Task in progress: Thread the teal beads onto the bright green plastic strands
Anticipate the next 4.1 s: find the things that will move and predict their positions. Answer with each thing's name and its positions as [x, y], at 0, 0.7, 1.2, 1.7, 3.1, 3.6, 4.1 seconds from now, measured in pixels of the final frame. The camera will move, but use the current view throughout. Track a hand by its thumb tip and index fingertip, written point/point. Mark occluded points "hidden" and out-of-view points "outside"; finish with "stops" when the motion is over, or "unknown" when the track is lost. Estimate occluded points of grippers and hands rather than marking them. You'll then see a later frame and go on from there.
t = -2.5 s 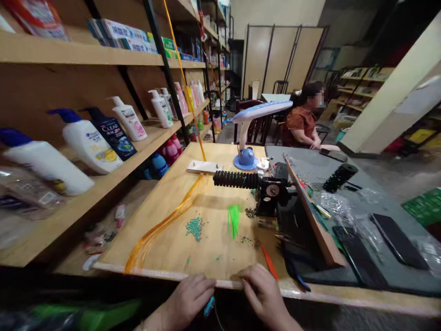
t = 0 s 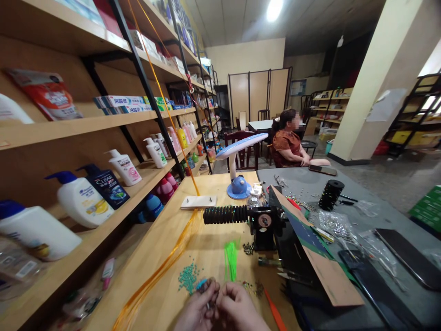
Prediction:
teal beaded flower piece with cord: [202, 286] [203, 286] [202, 285] [202, 284] [197, 272] stops
right hand: [212, 296]/[218, 303] [211, 299]/[219, 303] [211, 298]/[219, 303] [212, 294]/[220, 301] [212, 288]/[214, 285] [214, 292]/[215, 285] [213, 285]/[216, 288]

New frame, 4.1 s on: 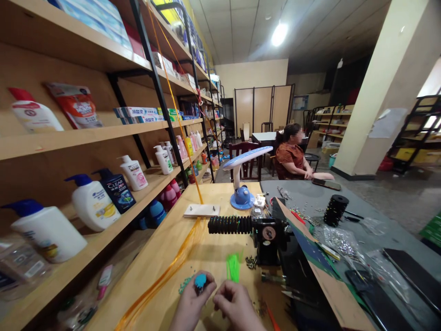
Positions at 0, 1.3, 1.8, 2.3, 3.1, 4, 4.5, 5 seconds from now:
teal beaded flower piece with cord: [200, 281] hidden hidden [227, 304] [229, 308] [228, 306] [227, 296] [237, 293]
small metallic lighter: [274, 278] [274, 278] [274, 278] [274, 278] [274, 278] [274, 278] [265, 284] [256, 290]
right hand: [215, 301]/[217, 304] [223, 274]/[223, 274] [229, 274]/[227, 282] [239, 295]/[234, 281] [241, 304]/[238, 287] [247, 295]/[244, 280] [274, 278]/[268, 275] [256, 269]/[249, 302]

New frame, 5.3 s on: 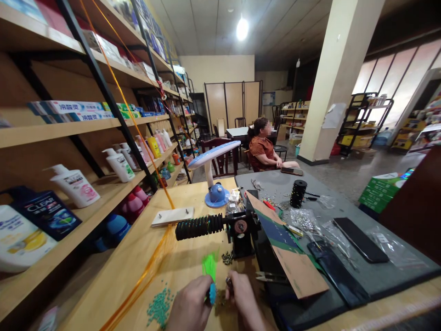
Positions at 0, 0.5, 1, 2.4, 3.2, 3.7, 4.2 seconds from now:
teal beaded flower piece with cord: [212, 293] [212, 294] [208, 294] [192, 295] [188, 304] stops
small metallic lighter: [229, 284] [229, 285] hidden [241, 267] stops
left hand: [203, 294]/[209, 298] [201, 295]/[208, 298] [213, 290]/[206, 304] [202, 289]/[204, 295] [194, 308]/[195, 328] [195, 298]/[197, 317] [194, 299]/[194, 315]
right hand: [230, 263]/[226, 297] [229, 263]/[225, 296] [239, 268]/[240, 266] [216, 277]/[216, 287] [192, 292]/[201, 300] [195, 291]/[203, 301] [205, 296]/[204, 294]

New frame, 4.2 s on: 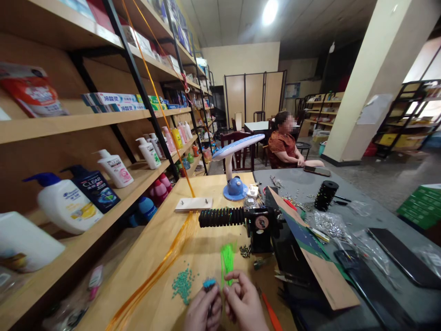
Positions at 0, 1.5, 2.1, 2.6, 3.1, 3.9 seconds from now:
teal beaded flower piece with cord: [209, 285] [207, 284] [179, 263] [197, 277] [194, 273] [190, 269]
right hand: [227, 285]/[224, 282] [219, 287]/[218, 289] [209, 296]/[219, 307] [214, 279]/[213, 291] [204, 276]/[206, 290] [206, 279]/[207, 277]

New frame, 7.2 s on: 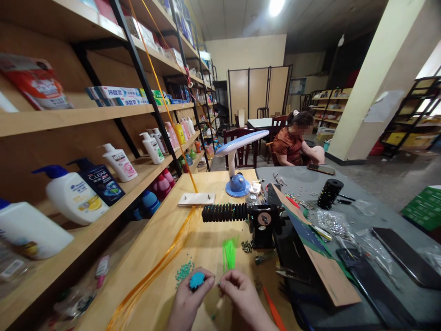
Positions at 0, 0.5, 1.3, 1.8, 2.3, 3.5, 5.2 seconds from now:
teal beaded flower piece with cord: [197, 280] [205, 274] [209, 274] [209, 274] [209, 274] [206, 266] [201, 271]
left hand: [214, 277]/[211, 283] [220, 272]/[219, 272] [223, 278]/[220, 275] [225, 279]/[220, 276] unknown
right hand: [219, 279]/[220, 285] [224, 270]/[226, 277] [227, 277]/[232, 289] [229, 278]/[228, 289] [224, 277]/[229, 289] [229, 285]/[230, 287] [220, 272]/[224, 278]

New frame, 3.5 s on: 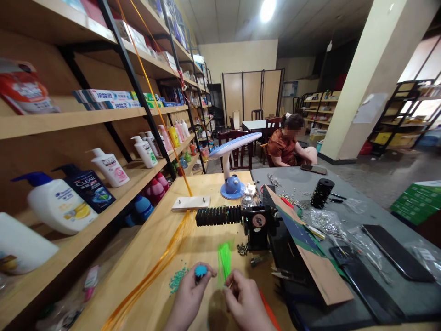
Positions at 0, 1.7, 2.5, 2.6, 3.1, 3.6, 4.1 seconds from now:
teal beaded flower piece with cord: [201, 271] [195, 277] [203, 294] [205, 296] [207, 307] [201, 299] [209, 303]
left hand: [214, 269]/[213, 276] [212, 270]/[210, 262] [220, 290]/[221, 285] [221, 291]/[222, 283] [222, 300]/[226, 296] [216, 291]/[214, 302] [224, 295]/[224, 297]
right hand: [224, 290]/[225, 291] [215, 277]/[219, 283] [231, 286]/[233, 289] [232, 289]/[234, 292] [236, 298]/[238, 302] [241, 282]/[243, 291] [226, 296]/[230, 304]

